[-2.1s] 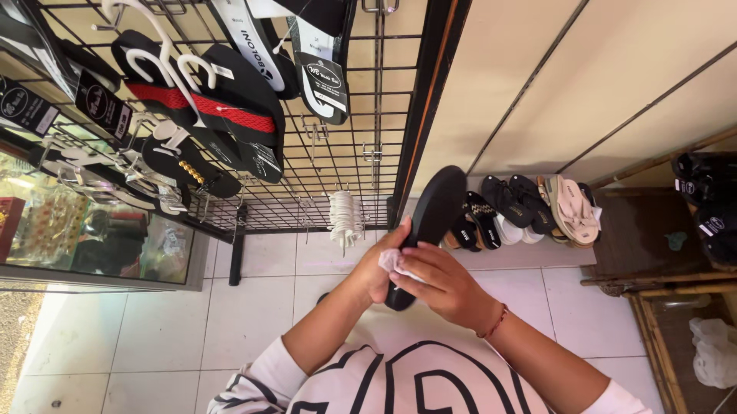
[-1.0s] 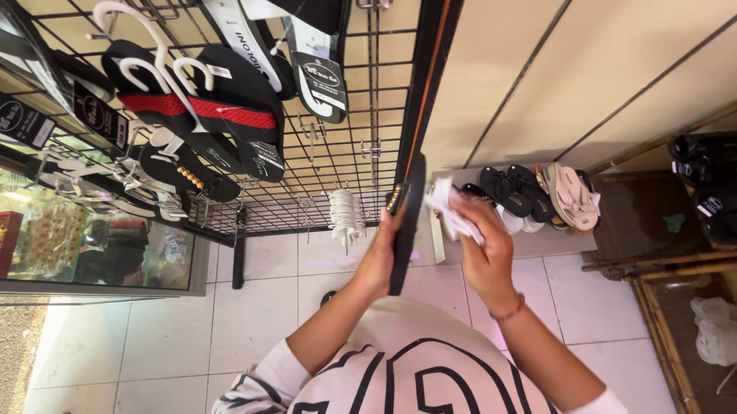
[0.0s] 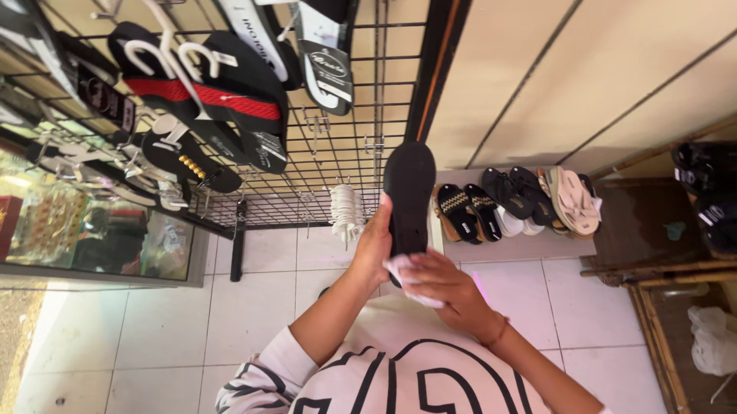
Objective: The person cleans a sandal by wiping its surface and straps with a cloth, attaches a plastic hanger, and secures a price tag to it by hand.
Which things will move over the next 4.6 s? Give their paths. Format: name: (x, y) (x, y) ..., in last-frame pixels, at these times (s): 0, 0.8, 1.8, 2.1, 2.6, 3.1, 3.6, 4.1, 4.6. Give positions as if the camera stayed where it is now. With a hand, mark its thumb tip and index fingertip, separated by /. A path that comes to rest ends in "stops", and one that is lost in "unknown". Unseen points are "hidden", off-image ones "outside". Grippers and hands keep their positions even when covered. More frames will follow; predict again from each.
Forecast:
black thong sandal with gold beads: (409, 210) (406, 203) (421, 245) (424, 258) (412, 259) (417, 261) (419, 280) (427, 267) (413, 244)
white wiping cloth: (411, 279) (424, 266) (440, 249) (414, 234) (438, 234) (446, 221) (414, 259) (416, 227) (428, 197)
left hand: (381, 199)/(408, 199) (399, 204)/(396, 185) (390, 221)/(439, 239) (421, 249)/(432, 247) (412, 256)/(424, 255) (436, 290)/(435, 273) (437, 294)/(435, 274) (438, 294)/(439, 277) (436, 267)/(433, 253)
right hand: (424, 292)/(408, 292) (432, 278)/(411, 260) (450, 258)/(442, 247) (445, 268)/(440, 256) (464, 244)/(442, 236) (477, 228)/(451, 222) (439, 273)/(417, 265) (454, 228)/(418, 225) (450, 227)/(433, 199)

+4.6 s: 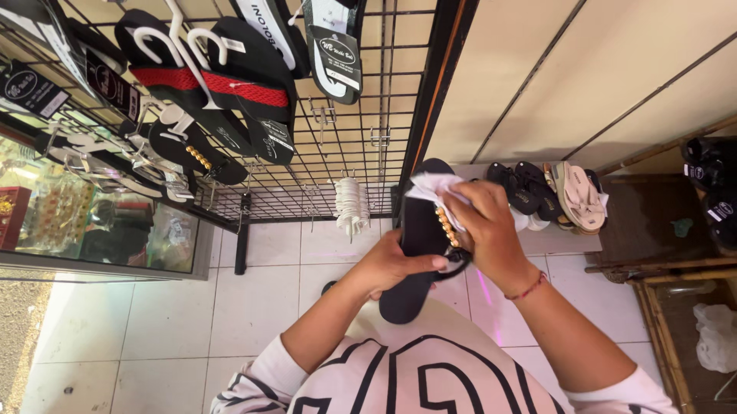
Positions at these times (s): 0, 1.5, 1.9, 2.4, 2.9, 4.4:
black thong sandal with gold beads: (420, 239) (404, 217) (381, 209) (410, 226) (420, 245) (397, 209)
white wiping cloth: (438, 192) (469, 216) (423, 238) (447, 209) (453, 186) (467, 248)
left hand: (443, 262)/(441, 249) (396, 207)/(417, 203) (376, 199)/(387, 192) (404, 225)/(406, 210) (420, 241)/(427, 230) (367, 189)/(414, 201)
right hand: (458, 222)/(443, 193) (475, 232)/(472, 216) (438, 261)/(424, 234) (447, 233)/(445, 206) (454, 200)/(449, 183) (462, 266)/(464, 245)

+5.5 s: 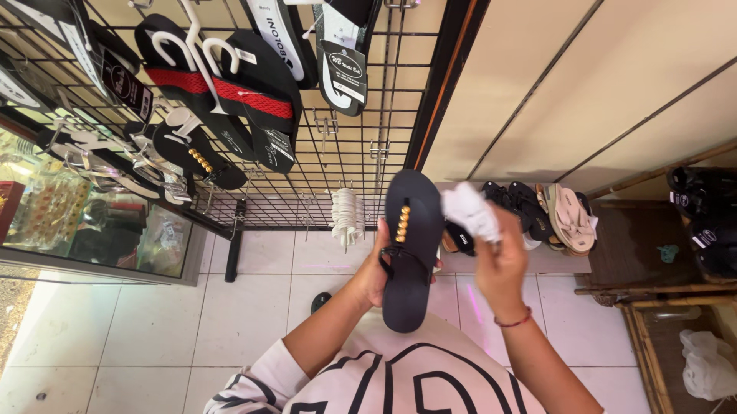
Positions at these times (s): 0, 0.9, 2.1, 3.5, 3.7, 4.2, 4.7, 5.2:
black thong sandal with gold beads: (410, 248) (406, 252) (415, 279) (270, 205) (255, 204) (228, 210) (250, 277) (258, 276)
white wiping cloth: (470, 212) (405, 255) hidden (295, 290) (298, 302) (292, 278) (235, 227) (245, 225)
left hand: (376, 221)/(433, 236) (385, 220)/(422, 232) (390, 224)/(420, 246) (237, 208)/(301, 201) (235, 211)/(271, 186) (197, 201)/(250, 195) (248, 304)/(281, 272) (249, 303)/(278, 280)
right hand: (476, 234)/(480, 213) (435, 268)/(426, 263) (444, 275)/(430, 263) (312, 300)/(285, 279) (313, 312)/(284, 286) (309, 301)/(273, 276) (251, 251)/(237, 243) (272, 242)/(247, 232)

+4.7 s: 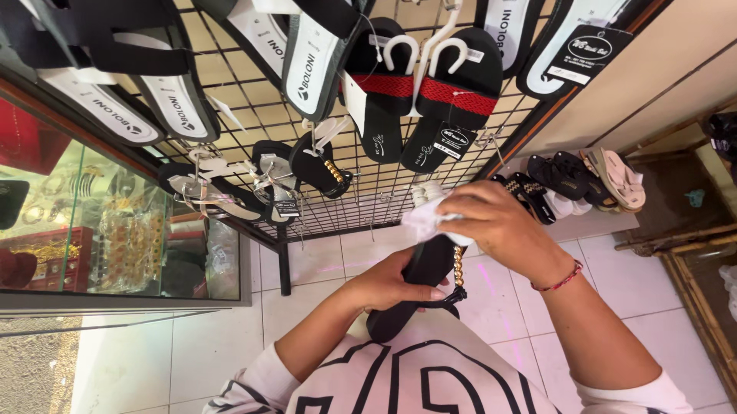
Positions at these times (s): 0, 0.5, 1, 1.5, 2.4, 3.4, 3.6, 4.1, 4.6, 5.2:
black thong sandal with gold beads: (424, 270) (422, 270) (415, 248) (412, 247) (361, 215) (387, 239) (406, 234) (417, 241) (409, 236) (417, 216)
white wiping cloth: (431, 220) (445, 215) (449, 205) (413, 239) (442, 240) (421, 264) (436, 262) (442, 270) (436, 268) (453, 243)
black thong sandal with gold beads: (321, 167) (321, 167) (321, 167) (321, 167) (321, 167) (321, 167) (321, 167) (340, 174) (333, 188) (314, 244)
small white plastic hanger: (327, 133) (327, 133) (327, 133) (327, 133) (327, 133) (327, 133) (327, 133) (335, 125) (341, 136) (347, 201)
left hand: (439, 296)/(448, 260) (429, 296)/(439, 270) (418, 244)/(435, 239) (399, 225)/(429, 234) (354, 210)/(375, 211) (392, 228)/(397, 221) (342, 165)/(322, 149) (339, 138)/(325, 135) (340, 147)/(338, 144) (341, 212)/(343, 202)
right hand: (455, 241)/(438, 235) (477, 228)/(453, 221) (470, 231)/(451, 206) (449, 255)/(433, 254) (435, 259)/(423, 239) (409, 247)/(405, 233) (422, 243)/(419, 233) (434, 249)/(431, 241) (428, 245)/(425, 236) (439, 228)/(439, 219)

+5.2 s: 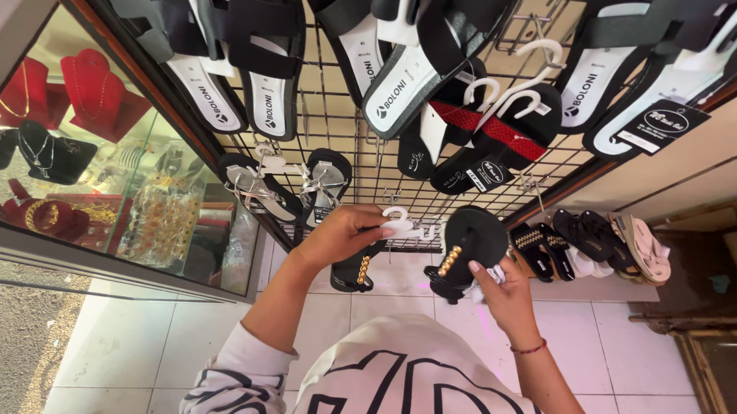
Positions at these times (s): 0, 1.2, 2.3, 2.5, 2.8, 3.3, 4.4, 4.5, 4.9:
black thong sandal with gold beads: (465, 253) (433, 253) (415, 196) (415, 196) (418, 221) stops
white wiping cloth: (486, 283) (455, 281) (432, 230) (429, 230) (439, 232) (457, 280) (111, 274) (93, 262) (109, 253)
black thong sandal with gold beads: (355, 262) (356, 248) (363, 189) (363, 194) (365, 189) (356, 210) stops
small white plastic hanger: (402, 228) (407, 216) (389, 165) (387, 168) (390, 179) stops
left hand: (389, 235)/(391, 227) (397, 216)/(389, 214) (370, 167)/(362, 146) (365, 172)/(360, 149) (362, 178)/(355, 155) (358, 197)/(349, 176) outside outside outside
right hand: (475, 266)/(474, 257) (441, 267)/(438, 258) (426, 210)/(421, 209) (425, 211)/(421, 211) (435, 217)/(430, 211) (451, 264)/(451, 270) (100, 269)/(92, 266) (90, 251)/(69, 246) (92, 255)/(94, 244)

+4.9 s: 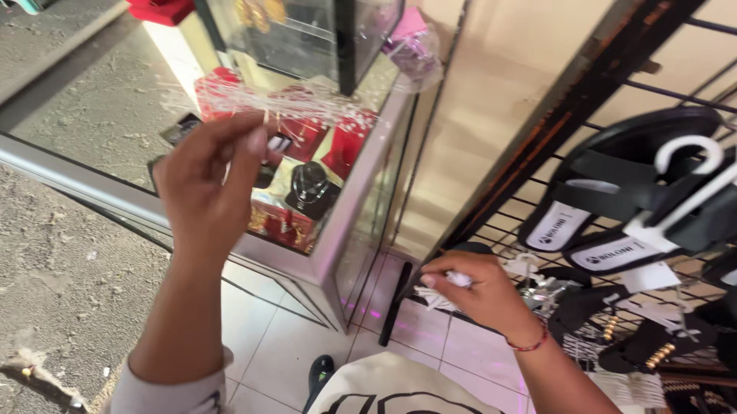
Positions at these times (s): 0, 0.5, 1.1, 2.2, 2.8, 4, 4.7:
white wiping cloth: (441, 291) (350, 222) (303, 162) (322, 152) (330, 152) (325, 151) (311, 143)
black price tag card: (272, 143) (272, 143) (254, 135) (270, 107) (282, 87) (197, 70) (193, 70)
black price tag card: (184, 131) (184, 131) hidden (243, 118) (278, 164) stops
left hand: (257, 136)/(258, 117) (247, 80)/(252, 61) (237, 100)/(253, 82) (229, 102)/(232, 73) (239, 102)/(221, 79) (224, 95)/(235, 67) (222, 91)/(230, 63)
right hand: (425, 286)/(425, 275) (335, 177)/(326, 168) (272, 157)/(296, 131) (312, 116)/(313, 114) (330, 97)/(334, 100) (299, 132)/(312, 120) (291, 106)/(297, 105)

